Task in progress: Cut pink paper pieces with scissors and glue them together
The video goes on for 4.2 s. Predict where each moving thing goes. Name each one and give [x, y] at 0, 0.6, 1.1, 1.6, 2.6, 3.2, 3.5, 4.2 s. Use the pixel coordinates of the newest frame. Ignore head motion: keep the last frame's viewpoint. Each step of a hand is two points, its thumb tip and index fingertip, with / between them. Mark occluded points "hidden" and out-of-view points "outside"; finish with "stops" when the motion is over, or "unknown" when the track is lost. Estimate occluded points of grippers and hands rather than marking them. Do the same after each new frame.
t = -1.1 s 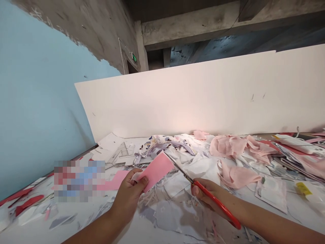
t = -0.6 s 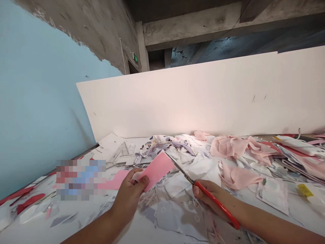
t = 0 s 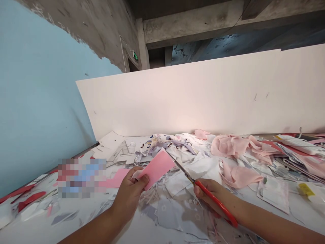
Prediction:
red and yellow handled scissors: [197, 183] [197, 184] [198, 188] [198, 187] [198, 188] [197, 187] [197, 187] [199, 174]
pink paper piece with white backing: [156, 169] [156, 168] [156, 168] [159, 170] [164, 178] [165, 178] [164, 178] [176, 196]
left hand: [148, 174]/[143, 170] [148, 172]/[143, 168] [148, 173]/[142, 168] [149, 174]/[143, 170] [152, 180]/[147, 177] [153, 181]/[147, 177] [153, 181]/[147, 177] [165, 193]/[161, 191]
right hand: [190, 190]/[199, 196] [193, 190]/[199, 197] [199, 192]/[196, 204] [201, 190]/[197, 204] [199, 190]/[197, 202] [196, 189]/[199, 204] [194, 191]/[203, 206] [190, 193]/[202, 189]

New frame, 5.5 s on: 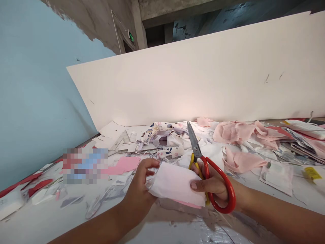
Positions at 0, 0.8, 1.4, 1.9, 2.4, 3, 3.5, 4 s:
red and yellow handled scissors: [201, 162] [204, 163] [194, 173] [197, 164] [197, 163] [193, 172] [191, 173] [198, 163]
pink paper piece with white backing: [177, 186] [172, 196] [174, 190] [177, 183] [177, 183] [176, 200] [175, 199] [175, 182]
left hand: [163, 185]/[160, 170] [158, 188]/[166, 194] [157, 193]/[165, 198] [160, 179]/[160, 177] [168, 177]/[174, 169] [167, 181]/[172, 171] [163, 177]/[160, 178] [164, 176]/[160, 175]
right hand: [193, 185]/[200, 176] [190, 170]/[193, 176] [181, 190]/[189, 188] [184, 185]/[196, 180] [183, 186]/[195, 180] [185, 202]/[197, 189] [187, 199]/[195, 188] [191, 182]/[199, 176]

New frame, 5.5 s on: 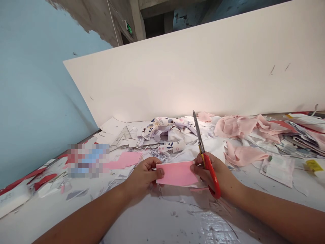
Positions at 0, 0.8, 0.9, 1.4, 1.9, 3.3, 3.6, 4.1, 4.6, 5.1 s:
red and yellow handled scissors: [204, 155] [200, 157] [200, 157] [200, 162] [199, 163] [198, 164] stops
pink paper piece with white backing: [177, 174] [158, 150] [154, 146] [150, 142] [148, 142] [155, 148] stops
left hand: [164, 170]/[160, 170] [153, 154]/[153, 153] [150, 152]/[149, 151] [145, 149]/[143, 145] [145, 150]/[142, 145] [149, 153]/[148, 148] stops
right hand: [192, 166]/[199, 167] [197, 163]/[195, 168] [197, 161]/[194, 168] [191, 174]/[192, 167] [190, 174]/[195, 172] [191, 170]/[200, 176] [190, 167]/[203, 176] [190, 169]/[202, 176] [190, 174]/[201, 179] [192, 175]/[200, 179]

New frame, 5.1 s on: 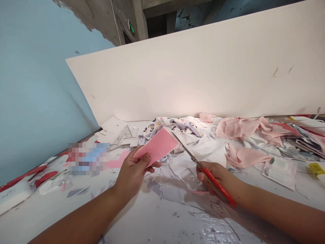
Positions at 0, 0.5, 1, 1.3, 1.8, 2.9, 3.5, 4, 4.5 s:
pink paper piece with white backing: [157, 146] [156, 146] [157, 146] [158, 145] [159, 147] [164, 152] stops
left hand: [150, 153]/[150, 149] [150, 153]/[149, 149] [150, 153]/[150, 150] [151, 153]/[150, 150] [151, 153]/[151, 150] [155, 157]/[153, 155] stops
right hand: [195, 175]/[202, 180] [195, 175]/[201, 180] [198, 181]/[202, 181] [203, 177]/[201, 181] [207, 178]/[200, 180] [203, 177]/[201, 183] [198, 177]/[207, 184] [198, 179]/[207, 185] unknown

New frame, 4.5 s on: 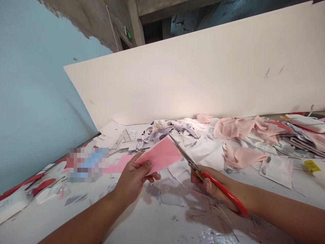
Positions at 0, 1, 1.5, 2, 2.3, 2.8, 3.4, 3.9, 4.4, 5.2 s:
red and yellow handled scissors: [198, 170] [198, 171] [198, 171] [200, 159] [203, 156] [197, 161] [207, 148] [210, 145] [212, 142] [201, 158]
pink paper piece with white backing: [160, 155] [166, 161] [167, 161] [169, 166] [176, 173] [178, 197] [184, 189] [196, 190] [193, 178] [174, 148]
left hand: [153, 160]/[152, 158] [157, 163]/[159, 161] [157, 165]/[159, 160] [161, 168]/[163, 164] [169, 174]/[170, 170] [169, 178]/[172, 188] [181, 181]/[180, 182] [193, 183]/[193, 185] [196, 171]/[196, 168] [173, 143]/[173, 143]

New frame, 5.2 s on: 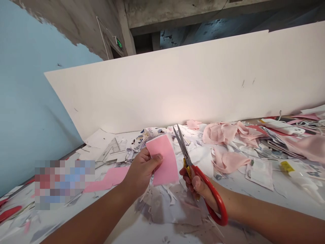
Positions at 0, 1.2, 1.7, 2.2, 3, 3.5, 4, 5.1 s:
red and yellow handled scissors: [191, 168] [186, 173] [187, 173] [188, 173] [188, 172] [187, 172] [189, 170] [197, 154]
pink paper piece with white backing: [163, 160] [167, 160] [168, 162] [168, 162] [169, 162] [169, 162] [168, 161] [179, 184]
left hand: [162, 154]/[162, 154] [163, 154]/[162, 159] [164, 156]/[163, 159] [165, 157]/[165, 157] [166, 159]/[164, 160] [166, 158]/[165, 158] [165, 157]/[165, 158] [177, 174]/[181, 172]
right hand: [191, 179]/[183, 178] [182, 177]/[184, 187] unknown

